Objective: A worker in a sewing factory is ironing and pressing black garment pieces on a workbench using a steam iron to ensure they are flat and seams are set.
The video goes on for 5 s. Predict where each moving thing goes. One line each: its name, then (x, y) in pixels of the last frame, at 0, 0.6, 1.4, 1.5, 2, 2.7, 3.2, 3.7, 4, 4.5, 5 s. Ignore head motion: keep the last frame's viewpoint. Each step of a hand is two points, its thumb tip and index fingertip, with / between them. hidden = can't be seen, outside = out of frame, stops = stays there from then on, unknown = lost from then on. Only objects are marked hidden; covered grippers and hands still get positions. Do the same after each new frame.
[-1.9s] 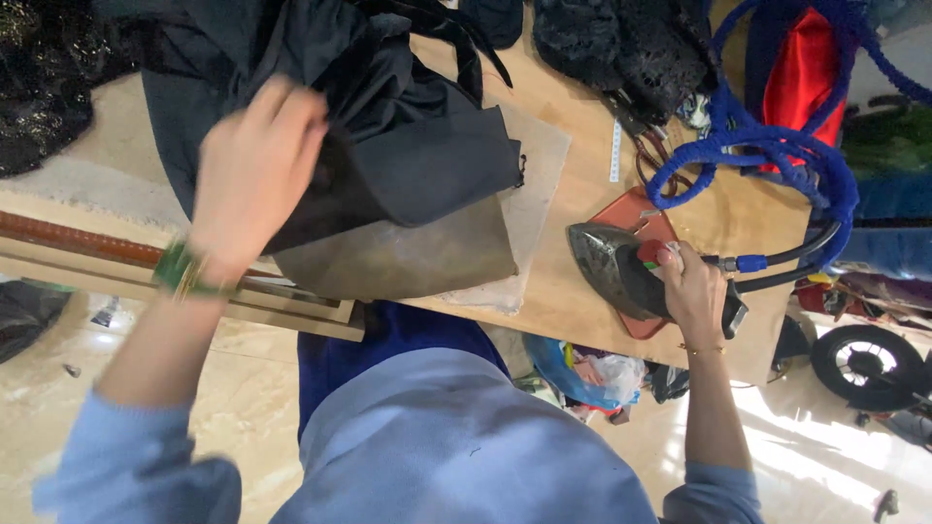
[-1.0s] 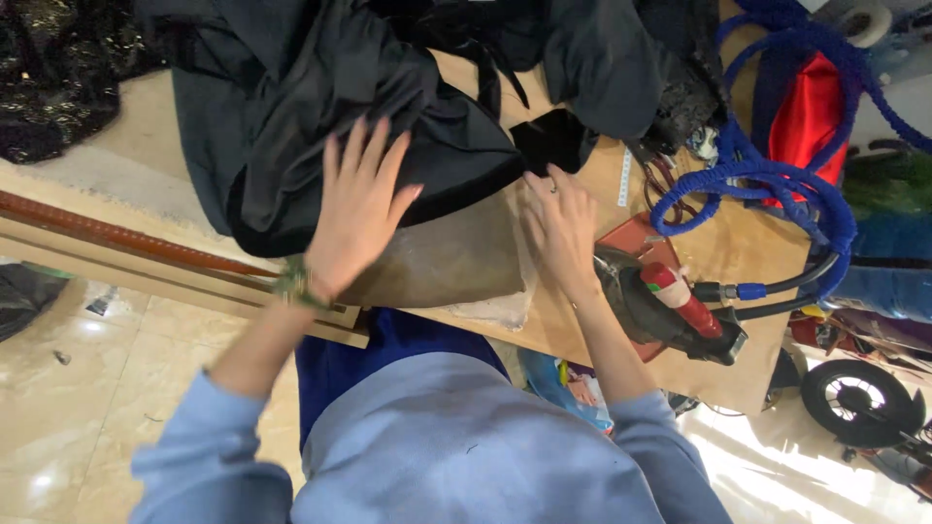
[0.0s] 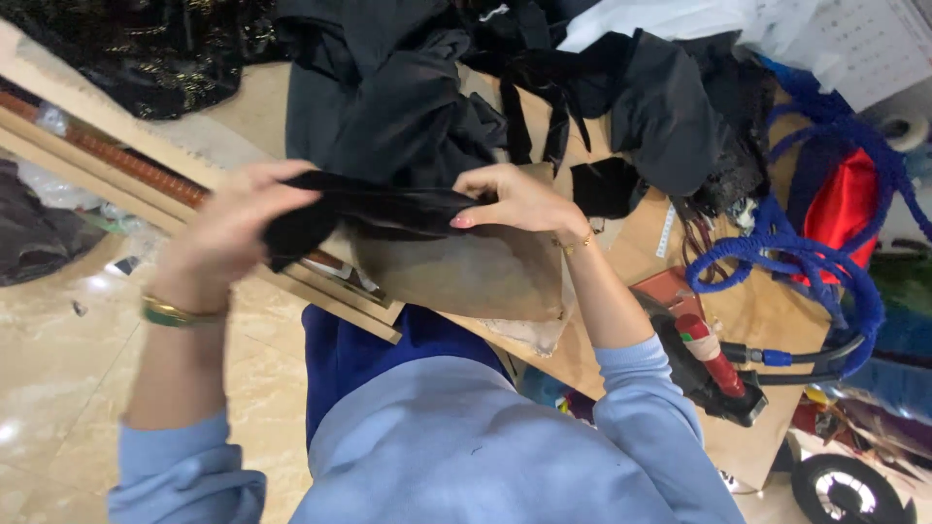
black garment with velvet trim: (386, 131) (367, 120) (441, 113) (435, 134) (439, 163) (443, 145) stops
black pressing cloth: (660, 119) (660, 119) (660, 119) (660, 119) (660, 119) (660, 119) (716, 178) (808, 275) (763, 270) (630, 238) (648, 248)
left hand: (318, 188)/(336, 178) (237, 148)/(252, 190) (343, 161)/(348, 155) (344, 208)/(376, 203) (363, 255)/(383, 239) (429, 283)/(419, 236) (429, 276)/(416, 231) (508, 297)/(505, 269) (486, 295)/(481, 254) (363, 251)/(353, 217) (442, 270)/(429, 240)
right hand: (456, 218)/(455, 204) (538, 131)/(523, 119) (629, 139)/(622, 127) (612, 169)/(615, 158) (584, 206)/(589, 196) (649, 184)/(681, 176) (768, 193)/(773, 184) (793, 319)/(764, 277) (781, 319)/(756, 277) (654, 244)/(654, 237) (662, 256)/(653, 241)

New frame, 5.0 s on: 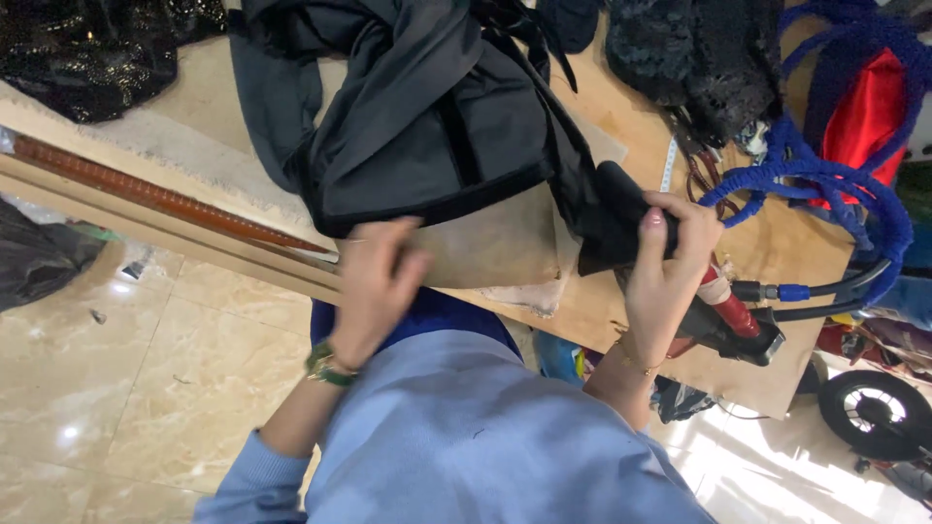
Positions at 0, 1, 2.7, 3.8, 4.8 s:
black pressing cloth: (615, 218) (569, 196) (449, 29) (460, 176) (458, 178)
left hand: (423, 247)/(406, 218) (519, 201)/(522, 185) (270, 4)/outside (480, 257)/(480, 196) (524, 255)/(528, 191)
right hand: (655, 207)/(644, 191) (597, 214)/(614, 180) (608, 31)/(611, 37) (559, 138)/(560, 110) (595, 143)/(597, 137)

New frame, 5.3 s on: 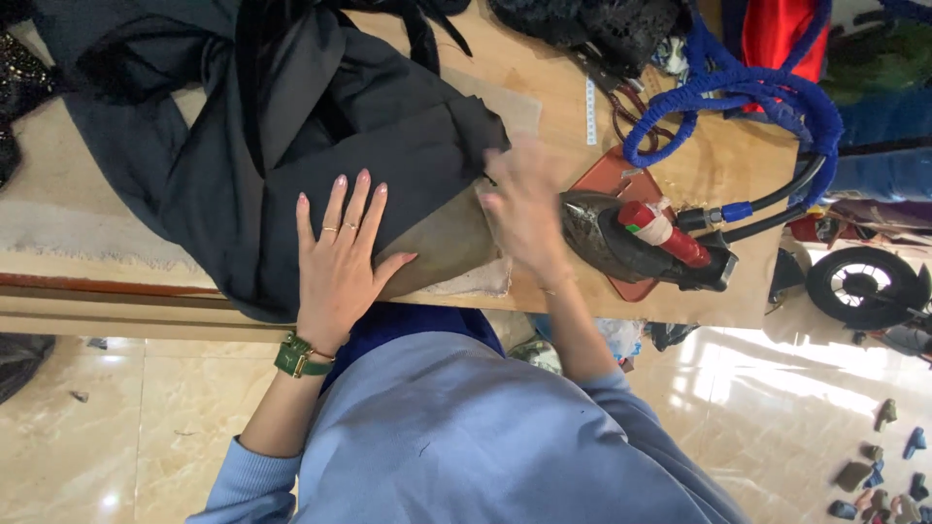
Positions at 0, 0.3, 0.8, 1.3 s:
steam iron with red handle: (645, 240) (631, 235) (551, 219) (326, 250)
left hand: (415, 258)/(384, 188) (375, 276)/(332, 219) (323, 293)/(279, 252) (292, 321)/(241, 292)
right hand: (481, 202)/(482, 162) (614, 231)/(658, 178) (560, 202)/(579, 163) (310, 285)/(332, 237)

